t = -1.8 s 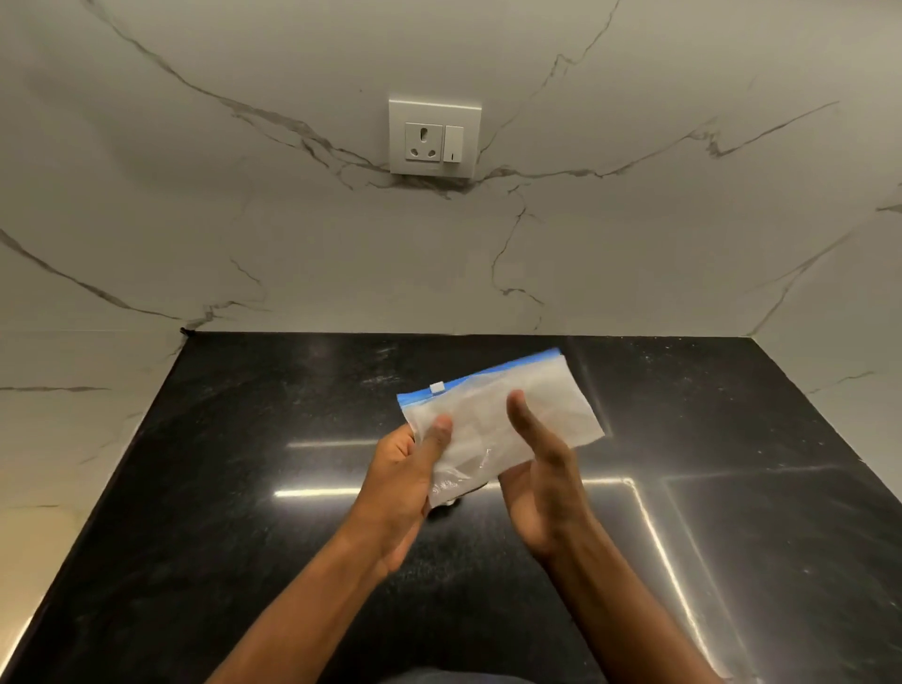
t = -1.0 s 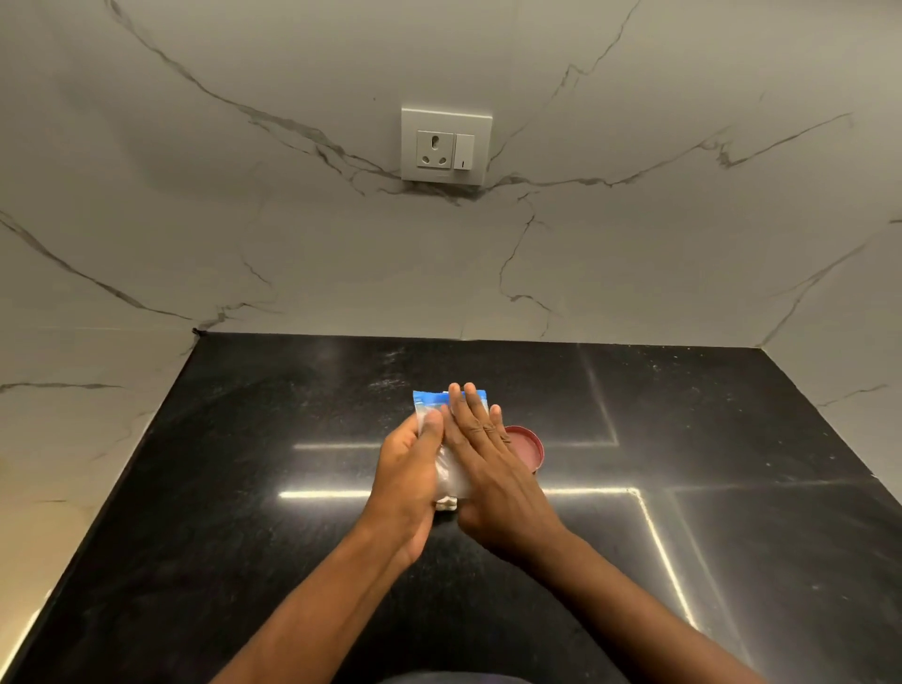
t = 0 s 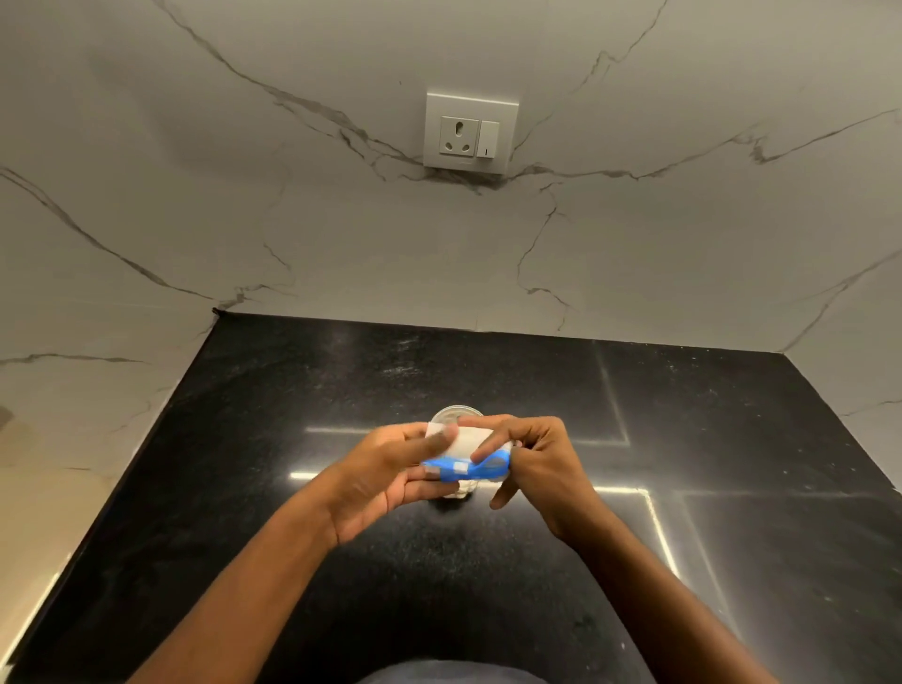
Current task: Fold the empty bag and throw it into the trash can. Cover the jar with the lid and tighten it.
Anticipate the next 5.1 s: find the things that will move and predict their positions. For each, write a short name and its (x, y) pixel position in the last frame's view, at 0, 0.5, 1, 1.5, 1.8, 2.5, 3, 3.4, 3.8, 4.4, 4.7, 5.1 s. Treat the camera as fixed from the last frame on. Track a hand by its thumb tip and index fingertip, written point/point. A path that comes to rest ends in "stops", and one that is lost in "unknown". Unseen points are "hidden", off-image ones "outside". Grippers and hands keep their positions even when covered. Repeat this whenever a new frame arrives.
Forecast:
clear zip bag with blue seal: (468, 456) (447, 448) (342, 500) outside outside outside outside outside hidden hidden hidden hidden
red jar lid: (532, 444) (532, 444) (532, 444) (532, 444) (532, 444) (532, 444) (532, 444) (532, 444) (532, 444) (532, 444) (517, 442) (529, 423)
clear plastic jar: (455, 419) (455, 419) (455, 419) (455, 419) (455, 419) (455, 419) (455, 419) (455, 419) (455, 419) (455, 419) (462, 445) (462, 443)
left hand: (455, 432)/(461, 435) (431, 449)/(425, 424) (310, 506)/(310, 488) outside outside outside outside outside outside (441, 505)/(407, 438) (489, 484)/(449, 421) (486, 479)/(451, 423)
right hand: (491, 456)/(473, 464) (457, 459)/(453, 438) (349, 508)/(350, 494) outside outside outside/(164, 677) outside outside (33, 671)/(30, 672) (522, 490)/(518, 479) (501, 474)/(505, 415) (502, 439)/(526, 398)

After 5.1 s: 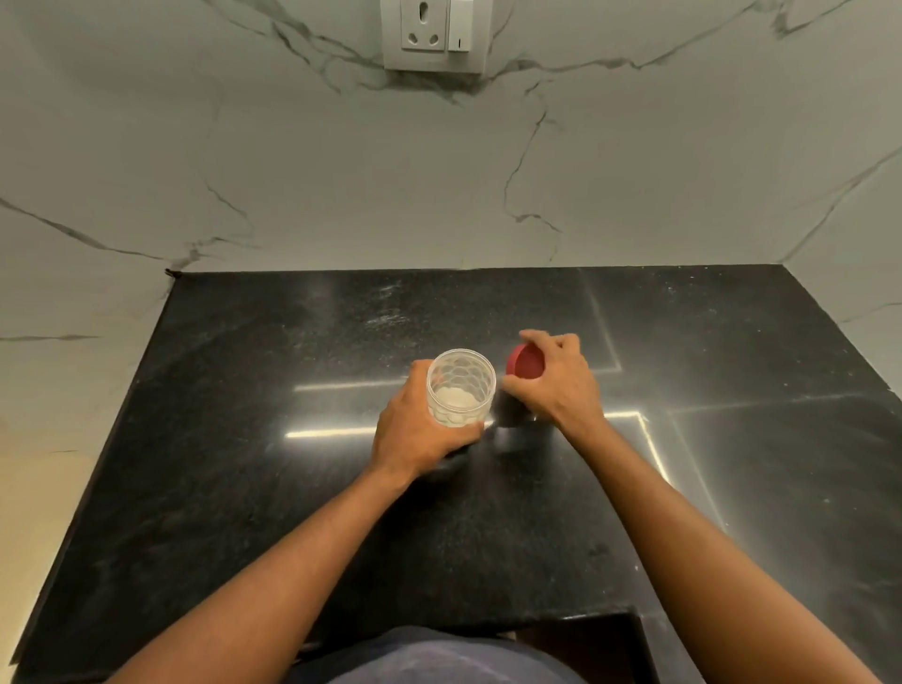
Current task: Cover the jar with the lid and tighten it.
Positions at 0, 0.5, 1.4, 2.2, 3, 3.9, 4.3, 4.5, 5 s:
red jar lid: (528, 362) (464, 371) (453, 375) (453, 381) (449, 376) (452, 372) (458, 383) (456, 371) (456, 382)
clear plastic jar: (461, 391) (449, 401) stops
right hand: (502, 382)/(524, 337) (449, 409)/(470, 371) (442, 411)/(424, 350) (466, 413)/(416, 363) (433, 414)/(428, 348) (431, 405)/(438, 354) (451, 422)/(419, 362) (432, 391)/(450, 349) (461, 408)/(421, 366)

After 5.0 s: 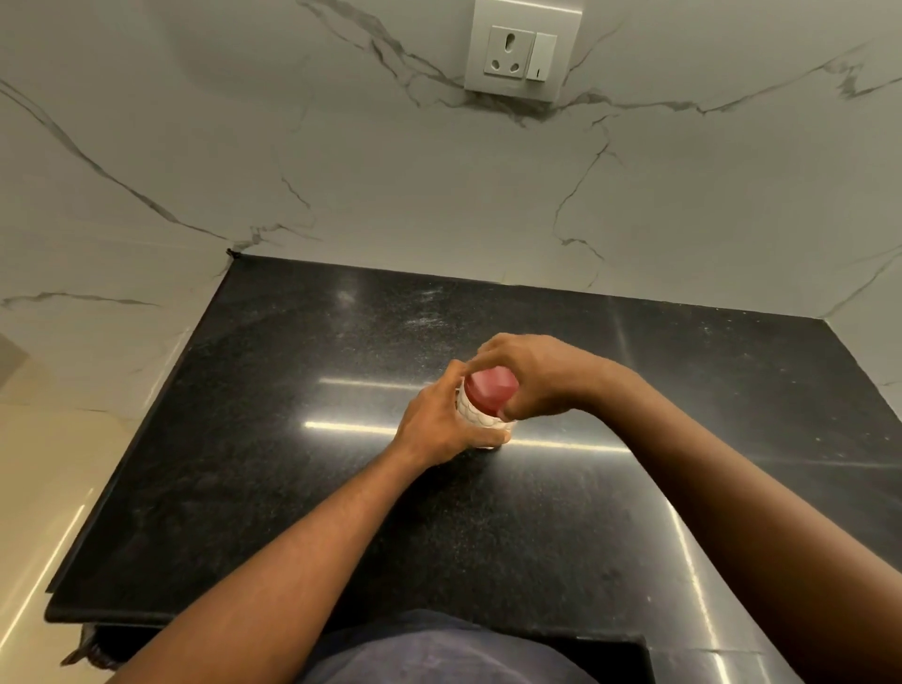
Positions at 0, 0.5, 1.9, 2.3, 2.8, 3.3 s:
red jar lid: (492, 388) (492, 389) (491, 376) (492, 377) (493, 380) (417, 301)
clear plastic jar: (482, 413) (484, 414) (484, 411) (482, 413) (485, 412) (415, 334)
left hand: (513, 439)/(483, 374) (514, 438)/(483, 377) (513, 434)/(479, 382) (514, 435)/(476, 382) (502, 434)/(471, 375) (416, 358)/(397, 310)
right hand: (495, 413)/(461, 367) (502, 424)/(459, 376) (468, 401)/(513, 365) (469, 402)/(510, 361) (461, 424)/(512, 357) (398, 341)/(435, 294)

